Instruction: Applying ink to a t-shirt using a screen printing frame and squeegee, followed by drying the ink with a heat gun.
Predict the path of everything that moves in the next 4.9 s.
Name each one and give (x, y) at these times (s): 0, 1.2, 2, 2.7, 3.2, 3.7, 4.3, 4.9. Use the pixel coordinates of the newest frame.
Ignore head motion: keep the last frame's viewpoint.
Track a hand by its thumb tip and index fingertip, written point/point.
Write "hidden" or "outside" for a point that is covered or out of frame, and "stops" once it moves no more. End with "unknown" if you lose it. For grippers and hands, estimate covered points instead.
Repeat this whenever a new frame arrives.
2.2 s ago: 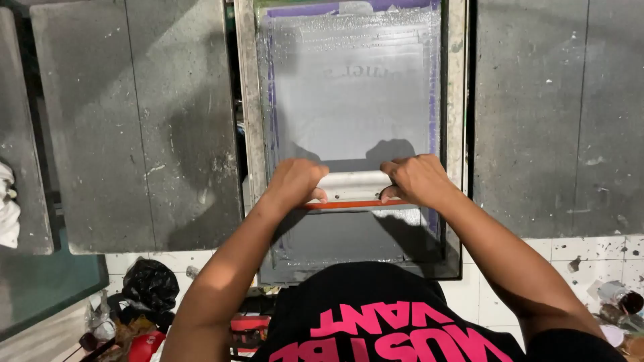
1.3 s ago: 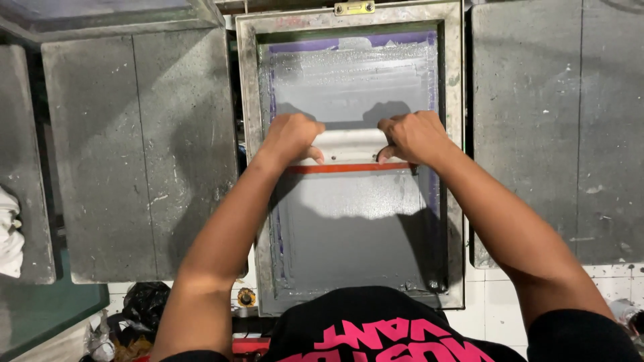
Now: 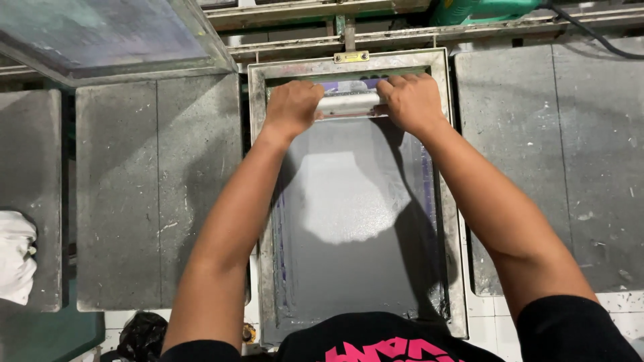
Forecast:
aluminum squeegee with orange blade: (350, 106) (352, 143) (350, 137) (349, 115) (349, 124) (352, 161) (355, 226) (359, 294)
left hand: (318, 117)/(314, 103) (317, 144)/(321, 141) (318, 135)/(322, 131) (317, 118)/(319, 117) (318, 124)/(320, 121) (317, 166)/(324, 156) (319, 233)/(328, 218) (325, 303)/(333, 283)
right hand: (378, 112)/(386, 93) (383, 142)/(382, 137) (380, 139)/(379, 132) (380, 113)/(378, 109) (379, 124)/(377, 117) (382, 162)/(379, 152) (386, 228)/(383, 218) (392, 295)/(387, 286)

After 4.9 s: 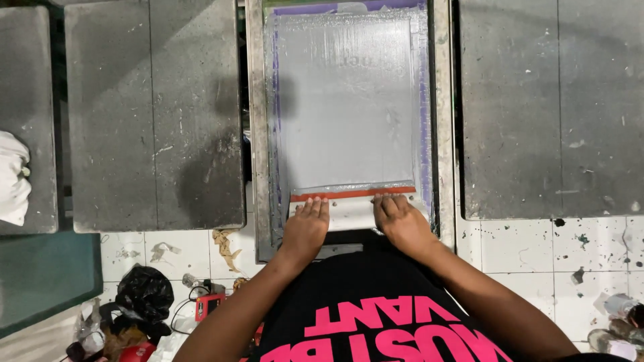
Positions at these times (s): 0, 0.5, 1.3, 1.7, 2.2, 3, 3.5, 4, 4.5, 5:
aluminum squeegee with orange blade: (352, 210) (353, 226) (352, 213) (352, 219) (352, 231) (350, 219) (352, 221) (352, 220) (350, 206) (350, 219)
left hand: (319, 221)/(328, 202) (319, 228)/(326, 218) (320, 222)/(315, 215) (318, 224)/(317, 222) (320, 241)/(318, 234) (319, 229)/(317, 218) (314, 221)/(317, 221) (317, 229)/(318, 222) (319, 215)/(317, 203) (318, 230)/(318, 215)
right hand: (385, 208)/(380, 200) (385, 224)/(381, 218) (389, 215)/(389, 214) (392, 216)/(390, 221) (392, 228)/(395, 233) (385, 226)/(388, 219) (389, 219)/(389, 220) (387, 221)/(390, 223) (383, 213)/(388, 208) (381, 228)/(390, 222)

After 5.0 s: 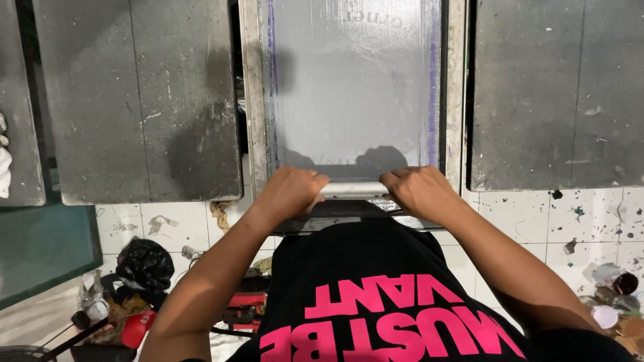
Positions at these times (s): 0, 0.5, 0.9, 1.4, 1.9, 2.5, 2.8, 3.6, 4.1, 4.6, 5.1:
aluminum squeegee with orange blade: (353, 189) (354, 187) (352, 189) (352, 185) (352, 183) (353, 186) (352, 184) (351, 158) (350, 108) (351, 49) outside
left hand: (320, 200)/(320, 185) (319, 197)/(316, 181) (321, 200)/(318, 184) (319, 194)/(318, 178) (318, 193)/(316, 176) (317, 200)/(323, 176) (320, 196)/(328, 170) (316, 167)/(320, 141) (316, 121)/(319, 92) (315, 63)/(320, 30) (320, 1)/outside
right hand: (386, 198)/(395, 192) (385, 195)/(392, 181) (385, 198)/(392, 185) (384, 193)/(391, 179) (385, 191)/(392, 176) (382, 198)/(385, 176) (382, 197)/(383, 172) (380, 170)/(384, 144) (379, 121)/(385, 93) (382, 63)/(388, 31) outside

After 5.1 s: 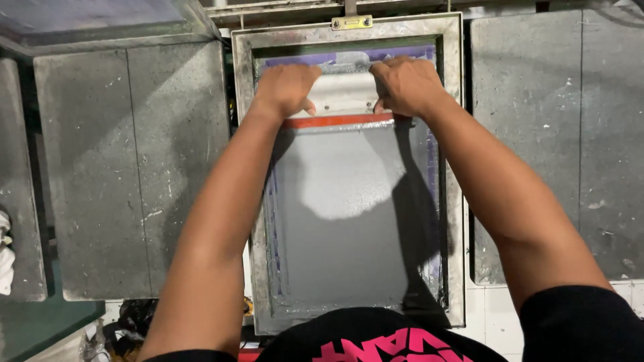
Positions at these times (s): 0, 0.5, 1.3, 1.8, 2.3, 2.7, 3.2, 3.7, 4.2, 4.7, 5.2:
aluminum squeegee with orange blade: (345, 99) (343, 96) (347, 96) (347, 110) (350, 118) (351, 91) (349, 69) (348, 71) (350, 96) (352, 151) (357, 217)
left hand: (315, 109)/(306, 86) (310, 104)/(301, 86) (301, 104)/(303, 100) (310, 112)/(315, 110) (314, 110)/(317, 114) (312, 94)/(317, 97) (316, 79)/(312, 74) (312, 76)/(310, 78) (307, 101)/(310, 103) (310, 147)/(311, 156) (315, 214)/(315, 222)
right hand: (375, 106)/(374, 68) (375, 105)/(386, 78) (380, 92)/(389, 82) (380, 109)/(383, 105) (384, 113)/(385, 110) (384, 87)/(384, 84) (377, 76)/(386, 67) (377, 81)/(389, 71) (380, 107)/(390, 96) (383, 156)/(390, 151) (396, 213)/(394, 213)

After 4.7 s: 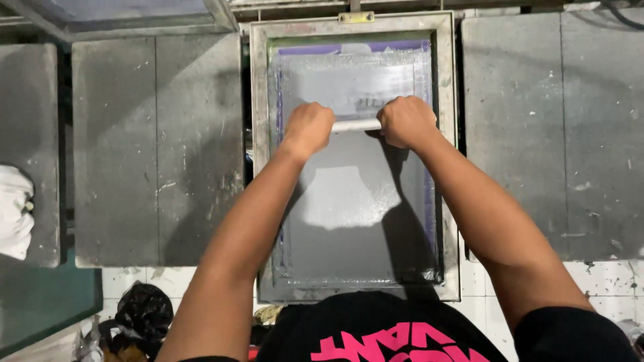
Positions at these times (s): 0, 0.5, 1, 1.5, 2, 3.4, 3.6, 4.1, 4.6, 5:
aluminum squeegee with orange blade: (356, 126) (359, 184) (360, 245) (362, 271) (361, 269) (361, 285) (361, 288) (360, 297) stops
left hand: (318, 125)/(318, 133) (320, 186)/(320, 193) (330, 249)/(325, 263) (334, 271)/(329, 282) (331, 273)/(327, 282) (340, 307)/(339, 285) (337, 309)/(337, 287) (301, 280)/(281, 255) (271, 198)/(246, 177) (285, 188)/(264, 160)
right hand: (384, 134)/(391, 130) (395, 188)/(394, 189) (394, 245)/(388, 242) (394, 271)/(390, 268) (397, 271)/(392, 266) (385, 308)/(385, 277) (384, 311)/(385, 281) (429, 286)/(445, 258) (449, 200)/(472, 173) (441, 189)/(461, 158)

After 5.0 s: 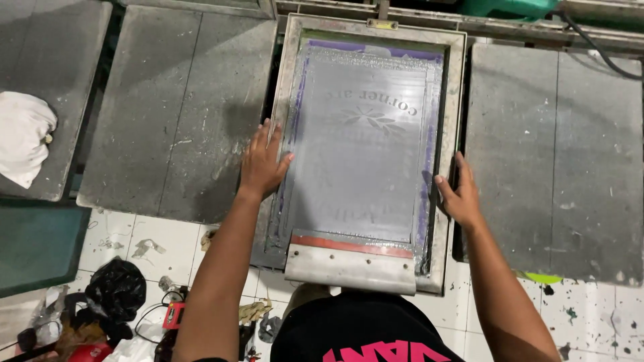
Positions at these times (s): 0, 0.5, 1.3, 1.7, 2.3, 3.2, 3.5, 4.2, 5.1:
metal screen printing frame with gray ink: (360, 151) (362, 151) (361, 153) (364, 149) (332, 155) (167, 172) (150, 167) (154, 157) (161, 142)
left hand: (293, 155)/(279, 125) (294, 154)/(282, 125) (267, 154)/(272, 117) (264, 157)/(269, 115) (206, 171)/(227, 129) outside/(46, 146) outside/(26, 143) outside/(42, 129) (13, 137)/(59, 115)
right hand: (437, 178)/(459, 153) (437, 178)/(455, 152) (434, 185)/(456, 153) (439, 186)/(466, 152) (413, 190)/(438, 151) (225, 215)/(249, 175) (199, 209)/(221, 170) (200, 192)/(221, 158) (197, 179)/(222, 143)

